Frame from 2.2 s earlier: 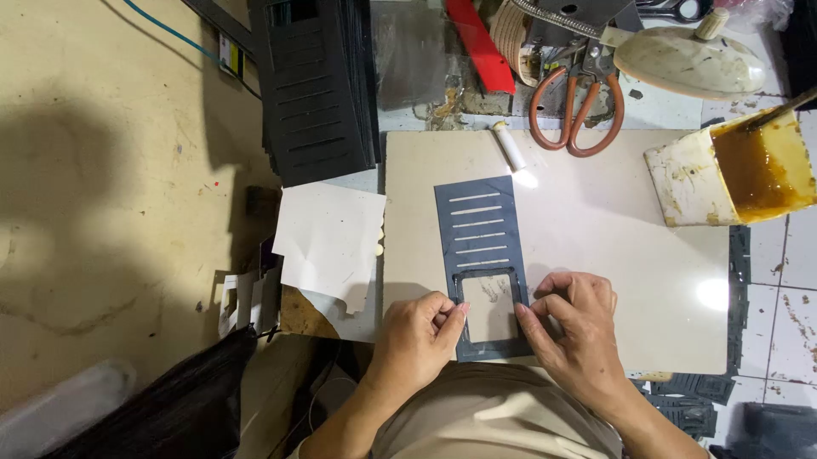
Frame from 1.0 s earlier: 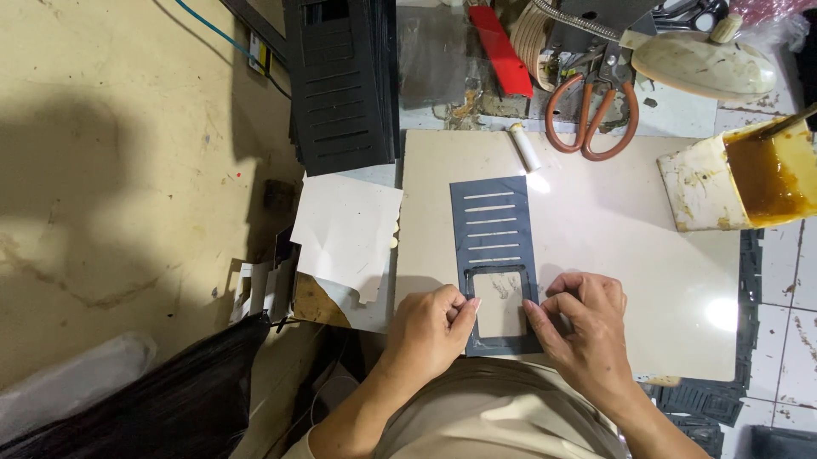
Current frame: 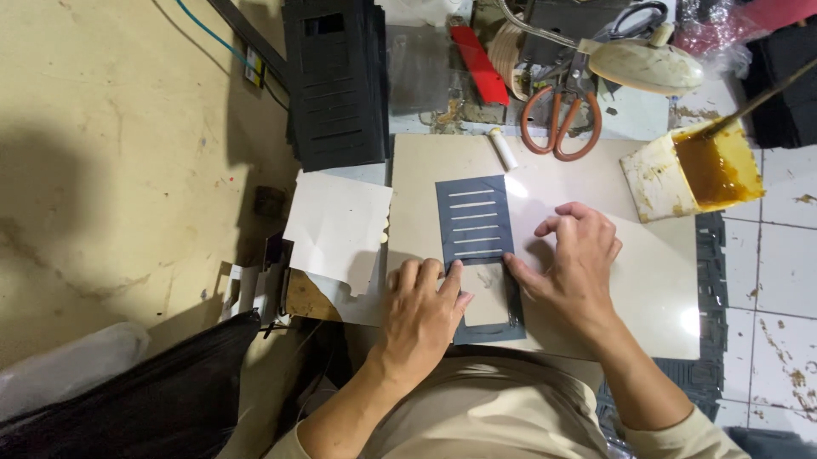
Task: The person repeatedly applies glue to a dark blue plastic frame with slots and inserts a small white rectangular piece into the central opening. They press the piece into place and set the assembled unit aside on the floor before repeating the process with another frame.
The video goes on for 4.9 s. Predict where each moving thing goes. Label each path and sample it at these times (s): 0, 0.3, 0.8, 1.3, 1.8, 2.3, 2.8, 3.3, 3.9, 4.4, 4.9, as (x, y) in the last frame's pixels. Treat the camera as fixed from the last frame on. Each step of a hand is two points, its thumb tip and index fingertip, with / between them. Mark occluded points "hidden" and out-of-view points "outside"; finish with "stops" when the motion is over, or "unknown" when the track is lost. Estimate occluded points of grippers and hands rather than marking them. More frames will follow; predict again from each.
dark blue slotted frame: (479, 256) (477, 253) (476, 248) (481, 254) (479, 260) (473, 258) (476, 262) (519, 270) (650, 339) (739, 390) (590, 342)
clear plastic window piece: (485, 295) (486, 292) (483, 285) (485, 291) (482, 298) (493, 302) (505, 306) (518, 311) (626, 337) hidden hidden
left hand: (470, 301)/(457, 264) (501, 325)/(480, 265) (477, 341)/(487, 320) (455, 359)/(465, 331) (457, 361)/(464, 336) (455, 357)/(461, 335) (471, 360)/(469, 329) (488, 364)/(501, 335) (519, 315)/(521, 296) (602, 284)/(622, 258) (581, 288)/(595, 261)
right hand: (510, 260)/(542, 230) (511, 287)/(543, 243) (506, 320)/(525, 269) (479, 327)/(490, 273) (467, 301)/(483, 239) (423, 283)/(430, 226) (470, 279)/(442, 225) (582, 299)/(569, 253) (814, 410)/(797, 385) (746, 394)/(746, 396) (610, 350)/(610, 345)

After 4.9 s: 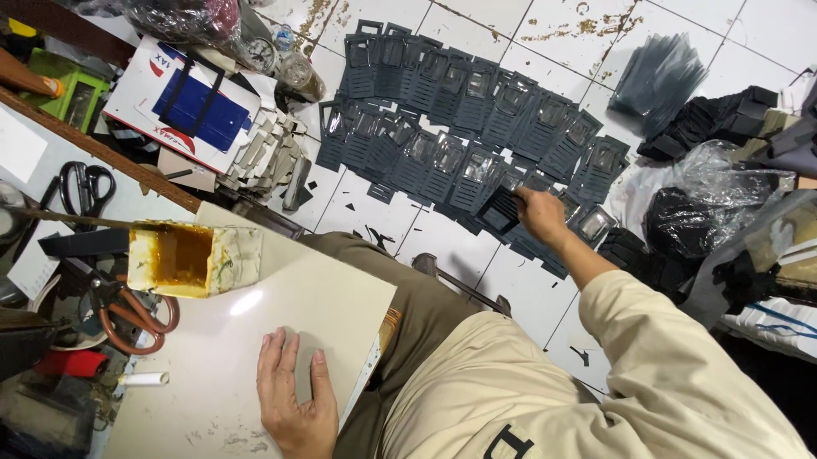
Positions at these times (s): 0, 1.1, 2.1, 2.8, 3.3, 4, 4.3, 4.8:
dark blue slotted frame: outside outside outside outside outside (288, 394) (284, 393) (279, 404)
small white glue applicator: (144, 379) (144, 379) hidden (180, 370) (176, 443) (167, 284) (178, 277) (157, 300)
left hand: (317, 355)/(294, 339) (267, 452)/(251, 395) outside/(213, 443) (164, 446)/outside outside (273, 440)/(222, 446) (276, 437)/(216, 453) (289, 435)/(215, 452)
right hand: (515, 200)/(513, 193) outside/(223, 458) (112, 427)/(110, 367) (217, 346)/(192, 338) (223, 410)/(196, 402) (190, 246)/(179, 221) (199, 244)/(194, 222) (170, 246)/(175, 227)

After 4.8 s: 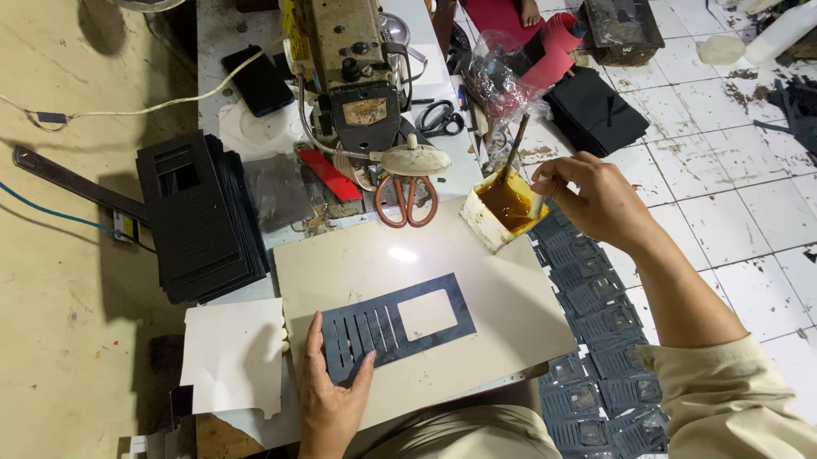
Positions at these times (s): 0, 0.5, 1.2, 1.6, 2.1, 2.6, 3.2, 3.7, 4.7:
dark blue slotted frame: (396, 326) (394, 325) (389, 323) (388, 323) (389, 318) (381, 296) (379, 297) (381, 294) (441, 330)
small white glue applicator: (539, 200) (541, 243) (400, 290) (403, 305) (422, 320) (387, 304) (389, 318) (415, 345) (516, 198)
left hand: (372, 356)/(316, 312) (378, 357)/(324, 318) (377, 358)/(318, 314) (379, 355)/(319, 313) (376, 348)/(327, 308) (356, 287)/(297, 243) (358, 298)/(303, 255) (357, 293)/(301, 254) (450, 292)/(461, 281)
right hand: (538, 184)/(538, 178) (540, 242)/(542, 227) (406, 283)/(403, 277) (407, 300)/(405, 290) (432, 319)/(421, 309) (405, 298)/(389, 289) (405, 323)/(388, 312) (441, 357)/(412, 343) (518, 193)/(517, 184)

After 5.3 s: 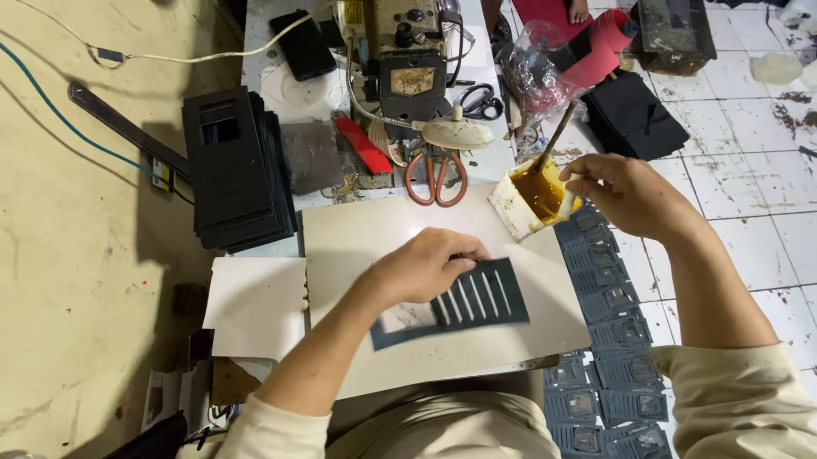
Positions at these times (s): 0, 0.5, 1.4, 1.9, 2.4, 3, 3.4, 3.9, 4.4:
dark blue slotted frame: (444, 303) (432, 292) (428, 288) (426, 287) (452, 315) (441, 312) (429, 307) (420, 301) (419, 299)
small white glue applicator: (568, 199) (422, 268) (362, 294) (406, 295) (547, 185) (561, 184) (515, 247) (391, 240) (391, 250)
left hand: (473, 267)/(483, 258) (356, 301)/(353, 281) (367, 309)/(360, 280) (366, 305)/(361, 279) (412, 368)/(432, 347) (400, 255)/(403, 233) (402, 308)/(376, 261) (417, 325)/(369, 250) (420, 327)/(367, 250)
right hand: (574, 182)/(568, 174) (459, 263)/(445, 252) (392, 295)/(383, 283) (451, 298)/(435, 287) (564, 183)/(561, 170) (567, 173)/(564, 166) (536, 239)/(527, 227) (409, 239)/(406, 227) (417, 253)/(406, 240)

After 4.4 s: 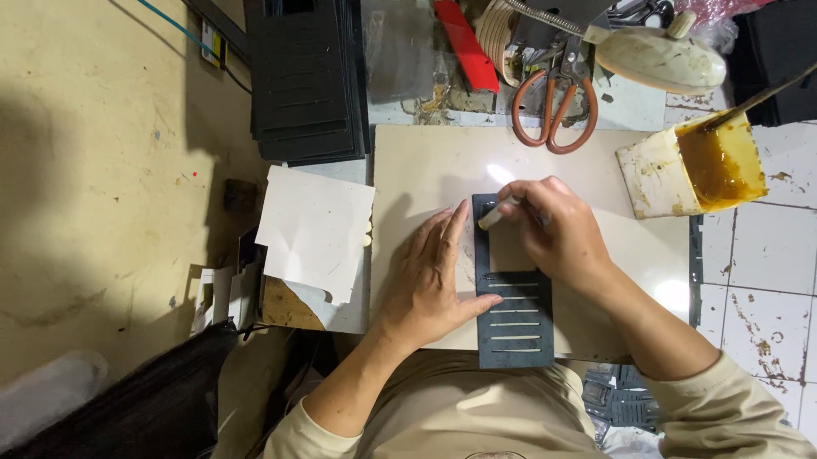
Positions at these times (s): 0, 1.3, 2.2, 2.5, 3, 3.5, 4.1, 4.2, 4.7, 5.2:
dark blue slotted frame: (513, 279) (499, 274) (479, 233) (470, 246) stops
small white glue applicator: (497, 214) (511, 116) (499, 129) stops
clear plastic window piece: hidden hidden hidden hidden hidden hidden (426, 61) (430, 67) (429, 59) (484, 270)
left hand: (497, 303)/(463, 203) (488, 337)/(456, 309) (497, 173)/(494, 178) (438, 110)/(464, 91) (435, 66)/outside (425, 82)/(425, 14) (432, 95)/(432, 29) (432, 109)/(431, 37) (428, 92)/(433, 42) (469, 253)/(461, 250)
right hand: (513, 213)/(504, 194) (519, 152)/(512, 127) (533, 252)/(524, 238) (534, 262)/(522, 244) (532, 264)/(523, 244) (533, 266)/(524, 246) (533, 267)/(526, 248) (535, 267)/(528, 247) (537, 265)/(530, 247) (544, 291)/(545, 268)

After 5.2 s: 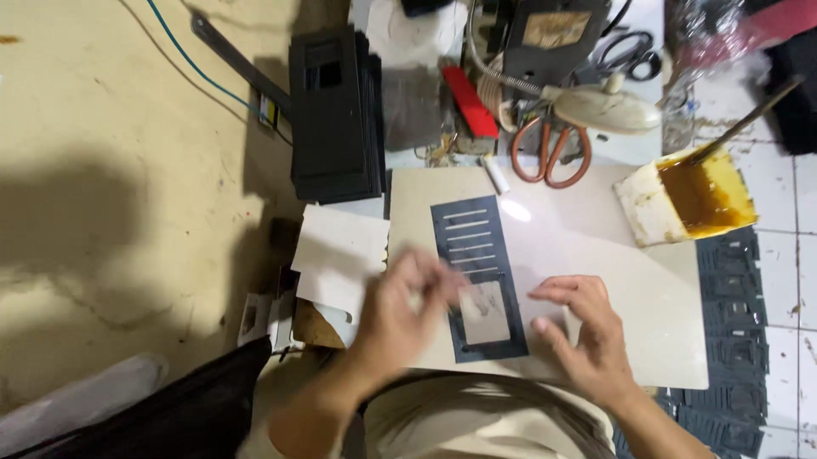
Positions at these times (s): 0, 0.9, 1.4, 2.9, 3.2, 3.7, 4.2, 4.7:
clear plastic window piece: (470, 296) (484, 310) (483, 310) (482, 316) (480, 311) (479, 310) (480, 309) (472, 315)
left hand: (456, 282)/(450, 280) (462, 310)/(451, 323) (463, 311)/(451, 325) (468, 322)/(456, 287) (483, 343)/(450, 289) (485, 353)/(451, 301) (454, 378)/(463, 349) (458, 375)/(457, 355)
right hand: (536, 317)/(534, 296) (511, 308)/(517, 305) (510, 305)/(519, 305) (473, 281)/(499, 240) (499, 276)/(530, 235) (517, 336)/(538, 286) (483, 344)/(493, 291) (456, 321)/(463, 258)

